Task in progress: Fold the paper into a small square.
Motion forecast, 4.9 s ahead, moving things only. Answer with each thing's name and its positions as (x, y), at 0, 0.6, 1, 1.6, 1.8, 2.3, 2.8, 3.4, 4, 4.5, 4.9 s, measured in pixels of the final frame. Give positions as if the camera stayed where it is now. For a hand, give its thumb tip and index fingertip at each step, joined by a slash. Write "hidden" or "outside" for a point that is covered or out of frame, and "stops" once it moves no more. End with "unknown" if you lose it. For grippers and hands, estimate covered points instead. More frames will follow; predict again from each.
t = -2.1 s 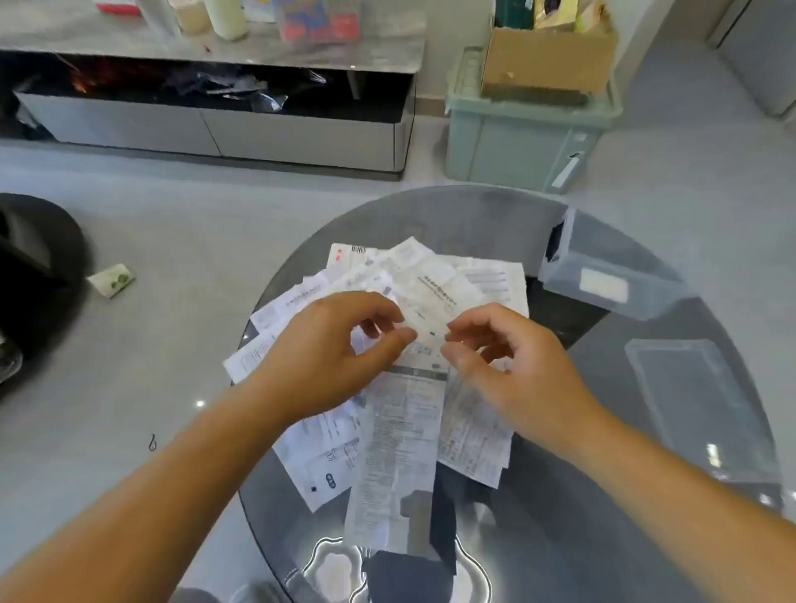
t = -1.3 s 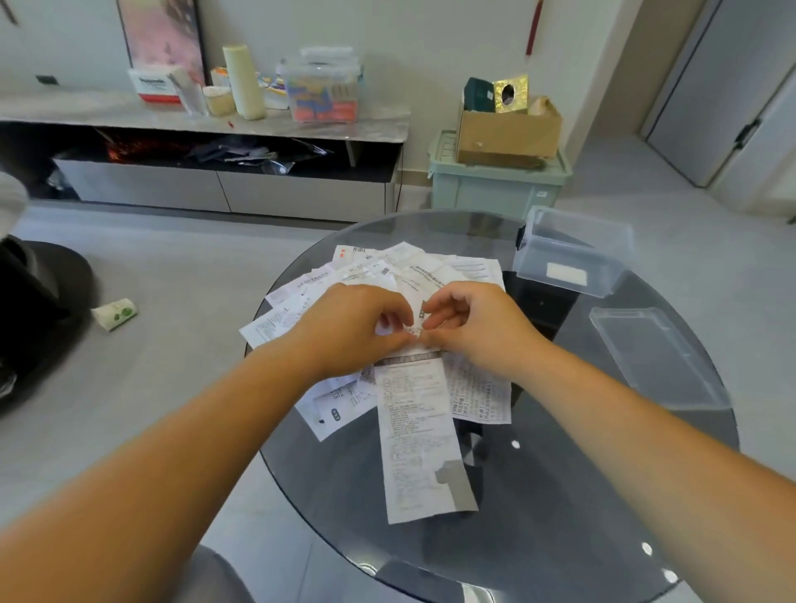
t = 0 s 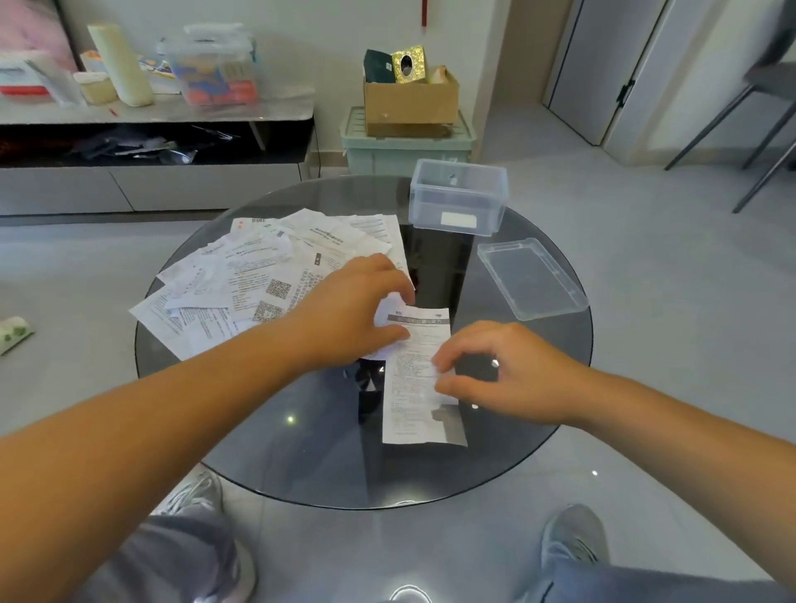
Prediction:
long narrow leaflet with a gray corner: (419, 377) (433, 372) (435, 357) (439, 333) (438, 337) (436, 343) (433, 348) (442, 350) (437, 325) (440, 323) (452, 343)
left hand: (412, 331)/(415, 299) (406, 426)/(421, 361) (427, 409)/(431, 363) (433, 317)/(415, 301) (437, 336)/(418, 285) (432, 343)/(434, 306) (419, 360)/(423, 333) (445, 359)/(442, 311) (434, 319)/(438, 326) (430, 317)/(434, 317) (436, 344)/(451, 335)
right hand: (436, 381)/(435, 374) (444, 460)/(447, 399) (437, 383)/(451, 391) (455, 326)/(474, 340) (446, 330)/(466, 313) (439, 362)/(441, 329) (463, 364)/(445, 327) (434, 330)/(435, 308) (448, 310)/(449, 323) (446, 309)/(444, 319) (459, 330)/(471, 342)

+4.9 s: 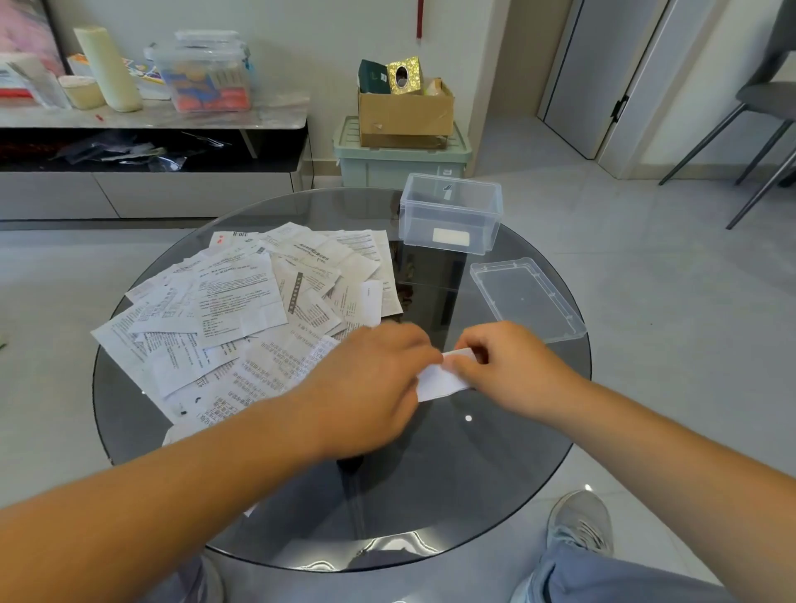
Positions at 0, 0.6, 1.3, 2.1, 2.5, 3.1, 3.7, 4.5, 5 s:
long narrow leaflet with a gray corner: (440, 377) (436, 379) (438, 344) (436, 316) (446, 315) stops
leaflet with two QR codes: (264, 375) (264, 375) (264, 375) (264, 375) (218, 427) (315, 341) (380, 394) (366, 427) (366, 434)
left hand: (422, 378)/(439, 366) (424, 449)/(437, 371) (434, 376)/(438, 328) (321, 335)/(329, 320) (292, 325)/(296, 302) (330, 315)/(321, 288) (380, 358)/(384, 338) (369, 353)/(372, 317) (353, 481)/(363, 415)
right hand: (448, 359)/(461, 373) (465, 423)/(447, 361) (447, 403)/(427, 351) (431, 331)/(432, 325) (306, 348)/(332, 333) (391, 291)/(388, 283) (423, 332)/(434, 284) (399, 382)/(416, 372) (402, 443)/(398, 415)

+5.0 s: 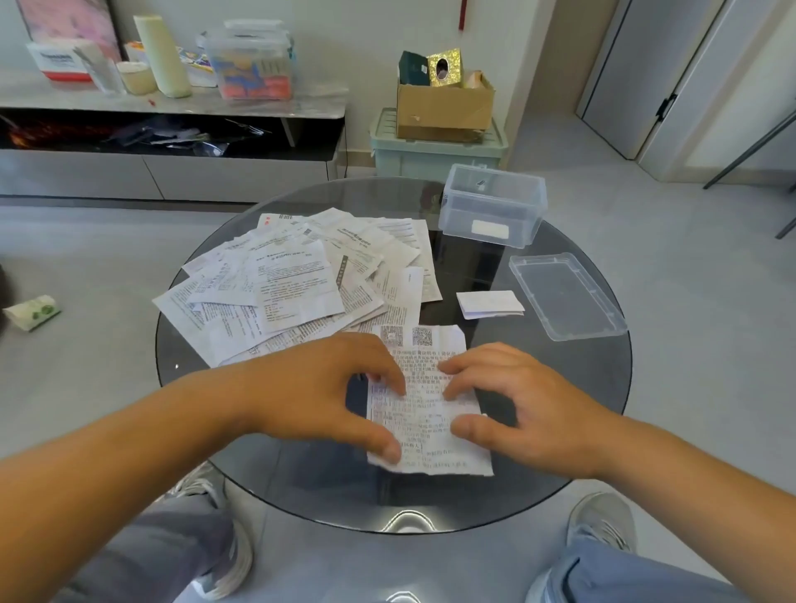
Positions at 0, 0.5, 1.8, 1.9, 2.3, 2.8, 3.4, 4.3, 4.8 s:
leaflet with two QR codes: (425, 400) (422, 379) (427, 370) (431, 372) (430, 379) (431, 371) (444, 387) (448, 323) (436, 371)
left hand: (399, 449)/(406, 392) (409, 408)/(391, 401) (390, 386)/(405, 362) (397, 392)/(411, 373) (397, 398)/(415, 375) (435, 404)/(424, 328) (447, 370)/(438, 346) (427, 329)/(428, 313) (426, 363)/(392, 379)
right hand: (447, 418)/(438, 395) (438, 469)/(435, 395) (447, 370)/(447, 343) (441, 377)/(436, 348) (477, 405)/(440, 359) (428, 364)/(428, 332) (445, 351)/(440, 332) (474, 331)/(476, 327) (454, 367)/(463, 377)

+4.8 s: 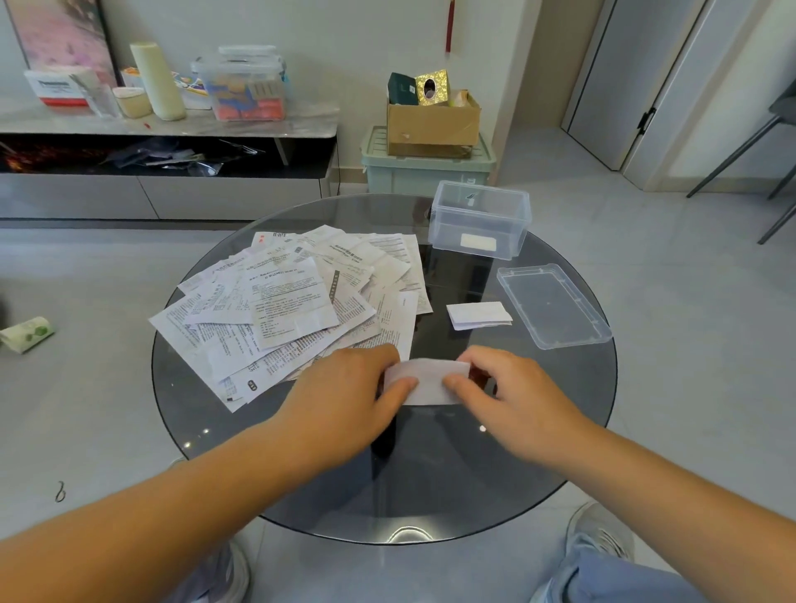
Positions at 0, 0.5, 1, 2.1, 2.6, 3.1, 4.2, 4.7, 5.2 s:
leaflet with two QR codes: (427, 382) (434, 381) (407, 383) (428, 380) (426, 378) (430, 375) (486, 301) (479, 310) (480, 307)
left hand: (417, 374)/(384, 390) (421, 387)/(422, 378) (404, 393)/(403, 379) (406, 393)/(402, 392) (432, 390)/(419, 342) (431, 392)/(416, 361) (456, 279)/(461, 282) (461, 305)/(462, 294) (460, 286)/(456, 280)
right hand: (444, 377)/(454, 387) (432, 374)/(445, 351) (416, 413)/(413, 379) (462, 412)/(462, 401) (438, 371)/(434, 336) (435, 384)/(445, 355) (494, 284)/(495, 279) (491, 293)/(492, 291) (499, 284)/(493, 288)

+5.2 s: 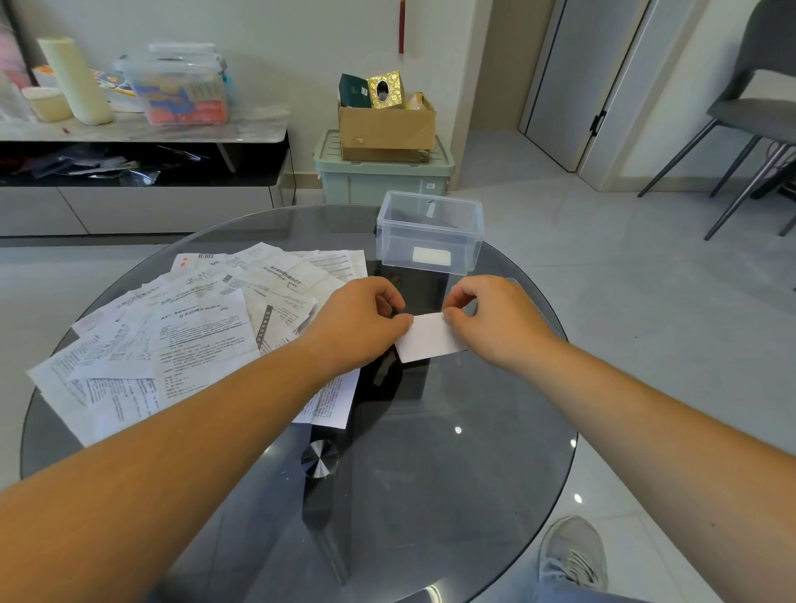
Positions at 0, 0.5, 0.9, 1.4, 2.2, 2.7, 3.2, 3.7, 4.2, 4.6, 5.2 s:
small white printed leaflet: hidden hidden (187, 359) (204, 370) (316, 475) (357, 485) (341, 479) (346, 483) (347, 454) (343, 446) (362, 431)
left hand: (408, 312)/(404, 305) (324, 294)/(322, 296) (206, 399)/(197, 334) (229, 405)/(223, 335) (326, 475)/(334, 412) (362, 492)/(367, 432) (352, 450)/(349, 418) (323, 438)/(317, 444) (314, 434)/(323, 438) (342, 439)/(316, 430) (362, 422)/(350, 380)
right hand: (451, 307)/(445, 312) (393, 306)/(392, 306) (238, 389)/(237, 365) (239, 399)/(235, 371) (361, 523)/(366, 517) (387, 470)/(381, 435) (373, 442)/(371, 445) (376, 426)/(379, 428) (367, 492)/(370, 462) (363, 411)/(376, 420) (382, 406)/(371, 393)

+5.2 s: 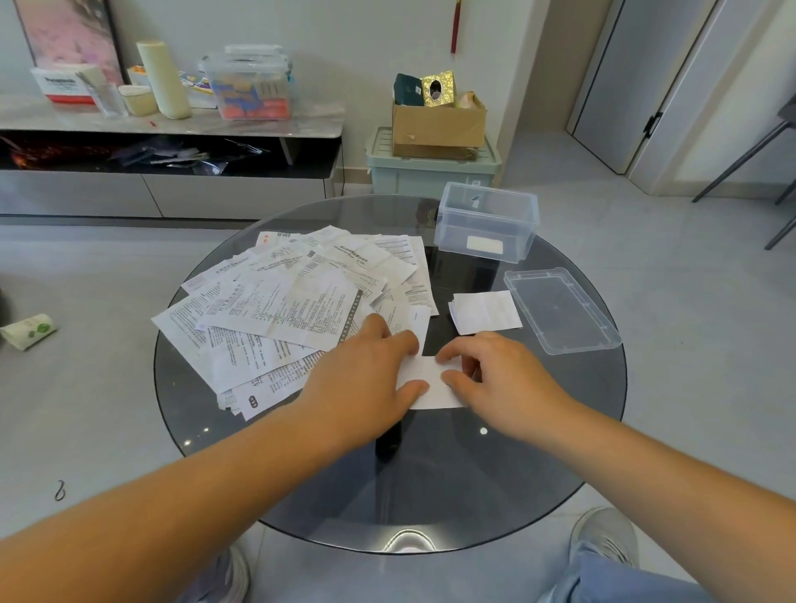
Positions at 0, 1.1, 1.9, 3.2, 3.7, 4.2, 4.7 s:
small white printed leaflet: (430, 382) (432, 384) (433, 390) (437, 398) (442, 397) stops
left hand: (429, 376)/(418, 342) (410, 395)/(419, 382) (445, 409)/(428, 360) (435, 408)/(415, 375) (446, 415)/(423, 403) (425, 419)/(422, 403) (457, 415)/(416, 402)
right hand: (445, 366)/(434, 355) (466, 396)/(451, 387) (435, 385)/(437, 360) (435, 395)/(444, 385) (433, 401)/(436, 363) (463, 395)/(455, 358) (462, 396)/(455, 359)

